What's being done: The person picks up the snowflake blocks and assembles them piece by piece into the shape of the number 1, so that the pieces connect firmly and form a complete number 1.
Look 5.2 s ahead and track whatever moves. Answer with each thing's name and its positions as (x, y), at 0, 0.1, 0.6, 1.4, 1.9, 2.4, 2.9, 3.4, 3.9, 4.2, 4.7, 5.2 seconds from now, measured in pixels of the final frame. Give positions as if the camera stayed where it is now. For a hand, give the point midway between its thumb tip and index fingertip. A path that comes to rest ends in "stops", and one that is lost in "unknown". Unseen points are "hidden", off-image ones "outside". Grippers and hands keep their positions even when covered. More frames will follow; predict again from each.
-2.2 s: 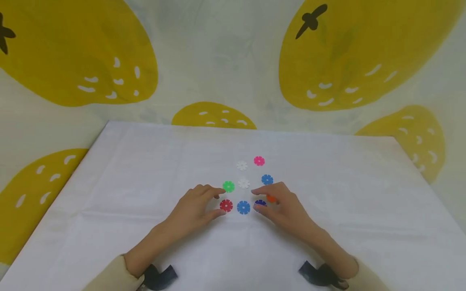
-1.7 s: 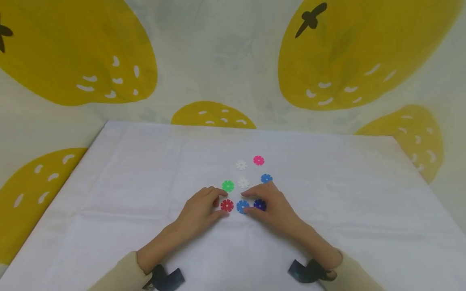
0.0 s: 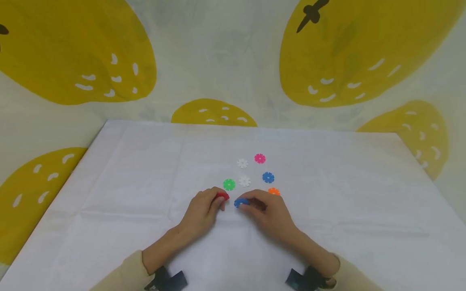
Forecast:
red snowflake block: (223, 196) (223, 195) (220, 199) (216, 200) (217, 201) (216, 203) (217, 205) (216, 203) (217, 200) (216, 201) (211, 209) (209, 209)
light blue snowflake block: (241, 202) (239, 202) (236, 195) (230, 200) (229, 201) (227, 204) (227, 206) (226, 205) (228, 200) (227, 201) (224, 204) (223, 204)
left hand: (231, 201) (230, 199) (225, 203) (220, 204) (222, 206) (223, 210) (223, 211) (223, 210) (224, 203) (226, 204) (226, 210) (225, 209)
right hand: (244, 206) (242, 204) (240, 194) (232, 200) (233, 199) (232, 203) (231, 205) (231, 203) (234, 200) (233, 200) (230, 202) (239, 193)

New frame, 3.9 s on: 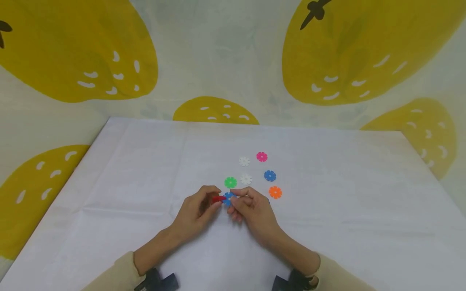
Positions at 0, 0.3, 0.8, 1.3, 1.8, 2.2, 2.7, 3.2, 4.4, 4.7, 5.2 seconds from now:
red snowflake block: (218, 199) (217, 200) (212, 208) (210, 208) (209, 207) (209, 199) (207, 199) (208, 201) (211, 205) stops
dark blue snowflake block: (266, 201) (266, 201) (266, 201) (266, 201) (266, 201) (262, 203) (262, 199) (264, 201) (263, 202) (259, 202) (242, 200)
right hand: (235, 198) (234, 199) (231, 201) (240, 192) (263, 186) (266, 198) (266, 202) (266, 203) (265, 204) (262, 202) (249, 199)

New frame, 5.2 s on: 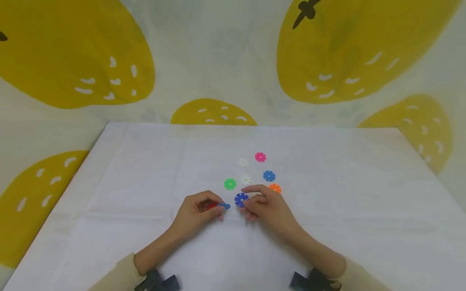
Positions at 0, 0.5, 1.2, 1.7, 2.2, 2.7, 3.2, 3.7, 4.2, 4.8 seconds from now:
dark blue snowflake block: (242, 200) (236, 204) (234, 208) (234, 209) (232, 211) (233, 211) (234, 207) (234, 207) (230, 213) (229, 211)
right hand: (248, 198) (241, 204) (239, 208) (239, 210) (238, 212) (238, 212) (239, 207) (239, 208) (236, 212) (237, 208)

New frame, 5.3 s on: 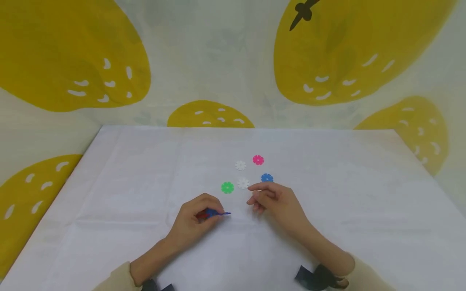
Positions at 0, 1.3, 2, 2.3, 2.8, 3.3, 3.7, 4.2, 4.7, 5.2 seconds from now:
orange snowflake block: hidden (273, 192) (273, 193) (272, 193) (270, 190) (260, 194) (243, 201) (234, 209) (234, 211) (234, 214)
left hand: (225, 218) (223, 208) (224, 209) (224, 209) (224, 209) (224, 209) (224, 209) (225, 209) (227, 213) (225, 216)
right hand: (257, 193) (279, 194) (279, 195) (278, 194) (276, 190) (266, 194) (249, 200) (240, 208) (240, 210) (240, 213)

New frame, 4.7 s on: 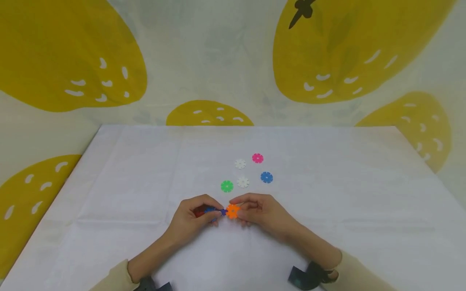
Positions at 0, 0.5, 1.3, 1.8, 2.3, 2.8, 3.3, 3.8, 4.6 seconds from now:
red snowflake block: (199, 213) (198, 213) (199, 216) (199, 214) (198, 211) (198, 212) (200, 217) (201, 222) hidden
dark blue snowflake block: (222, 212) (222, 214) (224, 218) (222, 213) (219, 212) (219, 216) (218, 212) (215, 204) (206, 205)
orange snowflake block: (233, 212) (232, 214) (232, 218) (231, 214) (229, 212) (228, 216) (229, 210) (221, 197) (220, 199)
left hand: (225, 214) (224, 217) (224, 222) (226, 216) (223, 211) (224, 211) (223, 208) (219, 198) (222, 207)
right hand: (239, 210) (239, 214) (238, 217) (237, 213) (237, 212) (236, 216) (244, 203) (265, 176) (274, 174)

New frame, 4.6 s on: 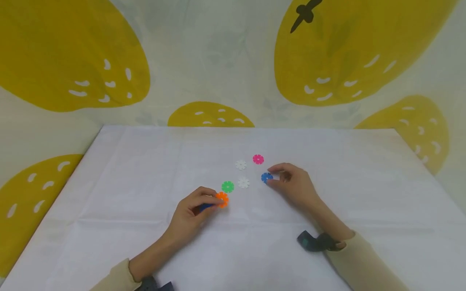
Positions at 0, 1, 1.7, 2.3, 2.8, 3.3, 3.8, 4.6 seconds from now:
light blue snowflake block: hidden (210, 223) (200, 213) stops
dark blue snowflake block: (208, 206) (216, 216) (212, 213) (211, 212) (210, 210) (211, 211) (212, 215) (210, 217)
orange snowflake block: (221, 200) (225, 210) (223, 209) (223, 209) (221, 206) (222, 207) (222, 210) (222, 214)
light blue snowflake block: (267, 178) (267, 177) (267, 178) (266, 176) (256, 182) (236, 203) (235, 208) (232, 214)
right hand: (274, 176) (272, 178) (271, 178) (269, 177) (258, 183) (239, 203) (237, 209) (234, 214)

